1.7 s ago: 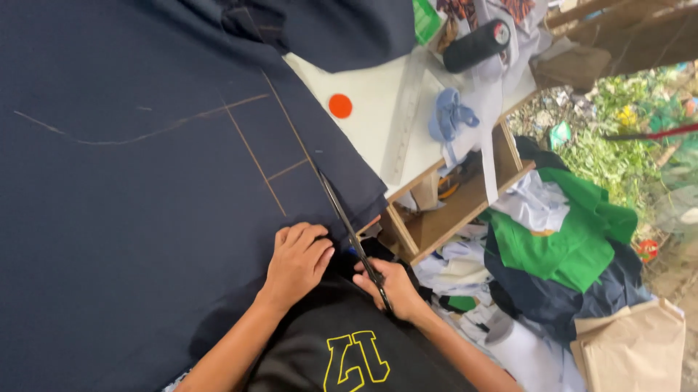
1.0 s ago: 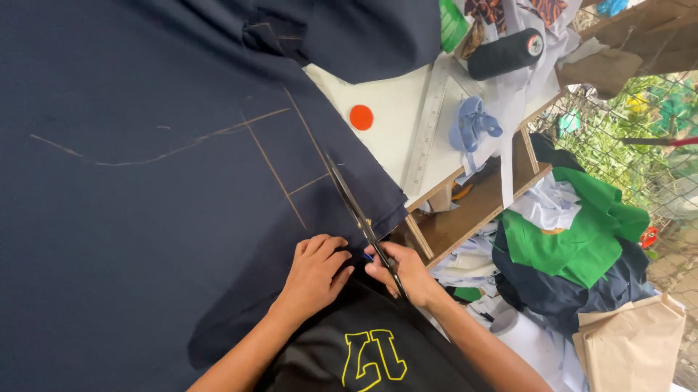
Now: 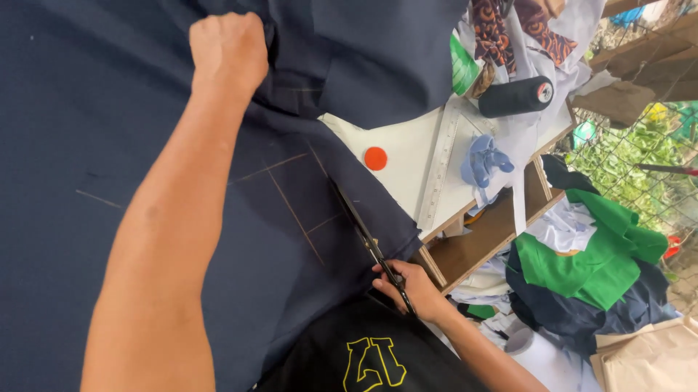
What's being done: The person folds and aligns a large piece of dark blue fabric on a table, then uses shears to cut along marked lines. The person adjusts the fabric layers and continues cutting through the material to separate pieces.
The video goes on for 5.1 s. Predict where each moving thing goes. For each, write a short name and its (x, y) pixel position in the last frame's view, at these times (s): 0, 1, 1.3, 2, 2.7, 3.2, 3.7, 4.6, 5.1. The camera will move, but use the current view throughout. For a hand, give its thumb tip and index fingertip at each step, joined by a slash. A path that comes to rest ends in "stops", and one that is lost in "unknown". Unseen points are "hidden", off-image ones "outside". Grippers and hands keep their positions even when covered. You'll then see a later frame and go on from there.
black-handled tailor's shears: (370, 242) (368, 242) (368, 240) (371, 240) (370, 241) (361, 227) (354, 213) (342, 187) (375, 136)
large chalk-marked navy fabric: (120, 180) (119, 141) (105, 149) (147, 191) stops
smaller folded navy fabric piece: (365, 54) (386, 16) (386, 16) (371, 39) outside stops
left hand: (244, 42)/(248, 41) (249, 59)/(243, 61) (229, 56)/(217, 51) (299, 70)/(291, 38) (298, 57)/(302, 54) (296, 174)/(304, 171) (297, 179)/(303, 173) (296, 181)/(301, 172) (308, 179)/(306, 160)
right hand: (374, 281)/(374, 275) (373, 279)/(372, 270) (373, 276)/(371, 271) (376, 276)/(374, 269) (377, 278)/(374, 270) (364, 275)/(367, 256) (354, 258)/(359, 241) (342, 227)/(347, 222) (413, 162)/(411, 162)

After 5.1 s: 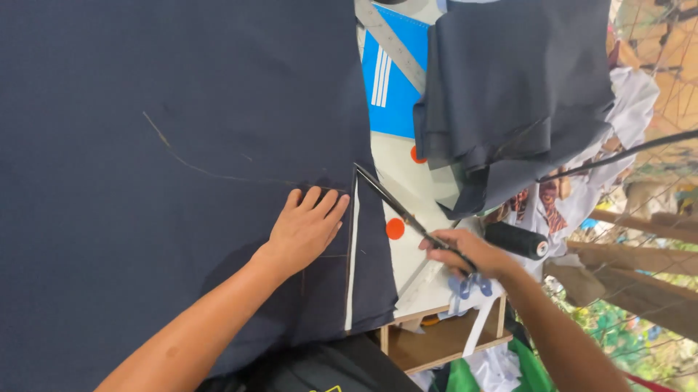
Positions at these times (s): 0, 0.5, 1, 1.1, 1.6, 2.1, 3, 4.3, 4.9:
black-handled tailor's shears: (406, 216) (417, 174) (417, 177) (408, 177) (384, 173) (355, 170) (330, 174) (297, 186) (260, 174)
left hand: (338, 220)/(344, 204) (341, 225)/(344, 206) (340, 225)/(343, 205) (341, 226)/(343, 205) (342, 224)/(343, 206) (340, 224)/(340, 205) (266, 206)/(264, 189) (222, 199)/(224, 178) (220, 200)/(221, 178)
right hand: (427, 253)/(423, 251) (445, 202)/(449, 190) (443, 208)/(440, 191) (436, 209)/(434, 193) (410, 201)/(416, 188) (379, 197)/(383, 182) (362, 216)/(363, 192) (310, 230)/(317, 211) (268, 217)/(279, 206)

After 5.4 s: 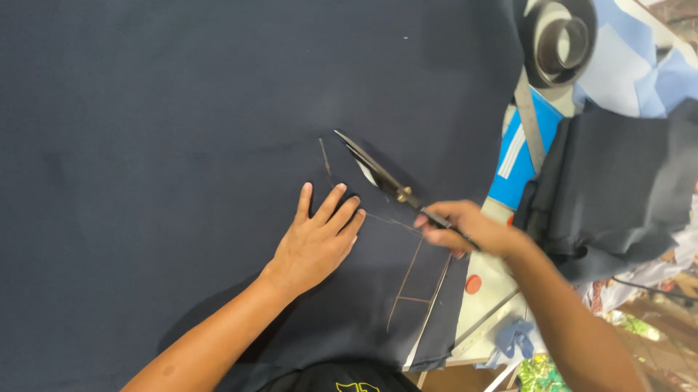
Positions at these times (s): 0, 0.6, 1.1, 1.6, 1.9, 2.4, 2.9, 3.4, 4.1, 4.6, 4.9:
black-handled tailor's shears: (405, 195) (415, 140) (416, 138) (388, 138) (362, 142) (341, 149) (308, 152) (262, 153) (217, 148) (165, 148) (116, 150)
left hand: (353, 232)/(361, 213) (353, 227)/(360, 208) (345, 226)/(359, 210) (339, 230)/(358, 212) (338, 232)/(357, 213) (341, 229)/(359, 210) (345, 230)/(357, 215) (345, 223)/(352, 213) (354, 225)/(358, 216) (354, 226)/(356, 219) (360, 226)/(369, 218)
right hand: (424, 234)/(420, 228) (462, 171)/(442, 149) (461, 166)/(455, 151) (429, 173)/(421, 145) (404, 180)/(391, 145) (377, 191)/(381, 157) (349, 196)/(348, 164) (306, 196)/(304, 165) (266, 191)/(270, 172) (209, 193)/(221, 172) (157, 200)/(179, 174)

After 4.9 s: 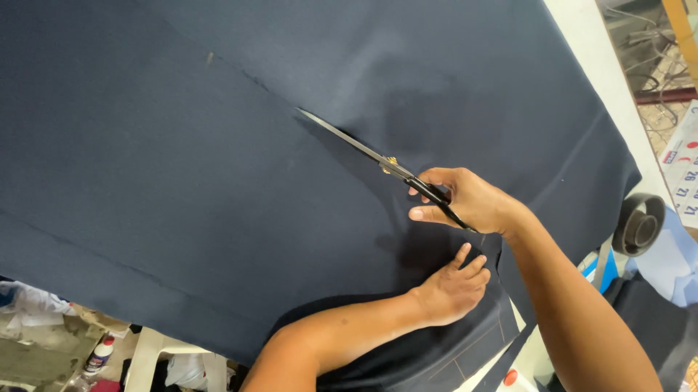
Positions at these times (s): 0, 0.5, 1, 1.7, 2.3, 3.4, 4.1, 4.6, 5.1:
black-handled tailor's shears: (389, 166) (366, 150) (339, 127) (307, 101) (267, 78) (133, 5) outside outside (444, 310)
large chalk-marked navy fabric: (305, 163) (305, 163) (305, 163) (305, 163) (305, 163) (305, 163) (305, 163) (305, 163) (274, 144)
left hand: (476, 290)/(479, 287) (475, 290)/(477, 291) (475, 287)/(474, 295) (478, 293)/(479, 296) (480, 295)/(481, 296) (479, 302)/(482, 296) (487, 290)/(489, 291) (483, 297)/(484, 293) (429, 273)/(434, 265)
right hand: (411, 214)/(414, 200) (385, 201)/(391, 190) (359, 180)/(366, 169) (330, 154)/(340, 149) (298, 135)/(308, 132) (175, 65)/(227, 73) (121, 39)/(188, 50) (133, 46)/(189, 56) (440, 355)/(446, 336)

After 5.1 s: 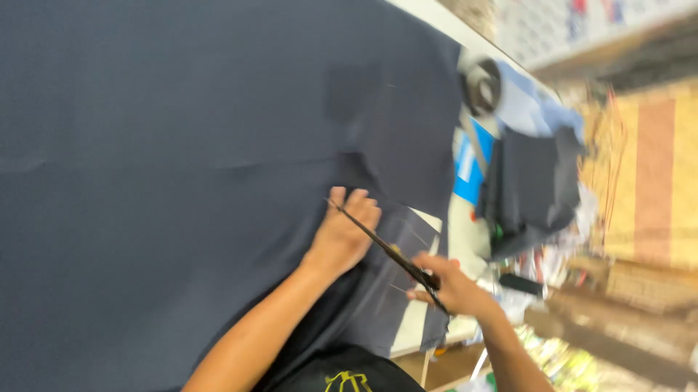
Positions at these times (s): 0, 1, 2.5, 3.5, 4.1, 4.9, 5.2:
black-handled tailor's shears: (393, 253) (502, 339) (498, 346) (475, 345) (460, 345) (427, 346) (414, 346)
large chalk-marked navy fabric: (213, 174) (374, 210) (370, 284) (368, 283) (362, 271) (349, 243) (339, 237)
left hand: (371, 226)/(373, 217) (420, 335)/(425, 320) (444, 361)/(448, 354) (448, 363)/(450, 359) (408, 378)/(408, 357) (397, 377)/(404, 356) (397, 377)/(404, 357)
right hand: (402, 294)/(404, 274) (501, 375)/(504, 358) (529, 375)/(516, 356) (502, 375)/(495, 359) (486, 376)/(479, 361) (448, 381)/(447, 374) (440, 388)/(431, 368)

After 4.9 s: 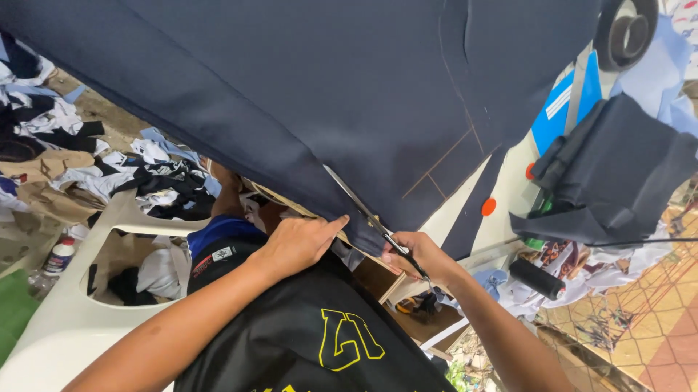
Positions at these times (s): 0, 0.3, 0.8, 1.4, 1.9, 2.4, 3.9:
black-handled tailor's shears: (374, 221) (362, 205) (346, 184) (321, 160) (288, 130) (245, 105) (235, 85)
large chalk-marked navy fabric: (338, 87) (331, 76) (333, 59) (304, 15) stops
left hand: (329, 237)/(345, 220) (330, 234)/(345, 221) (329, 232)/(346, 220) (283, 195)/(287, 174) (280, 196)/(283, 176) (273, 200)/(281, 178) (126, 104)/(139, 78)
right hand: (381, 260)/(382, 257) (372, 249)/(369, 239) (359, 228)/(358, 221) (333, 205)/(339, 200) (303, 176)/(313, 172) (258, 148)/(272, 151) (248, 131)/(262, 129)

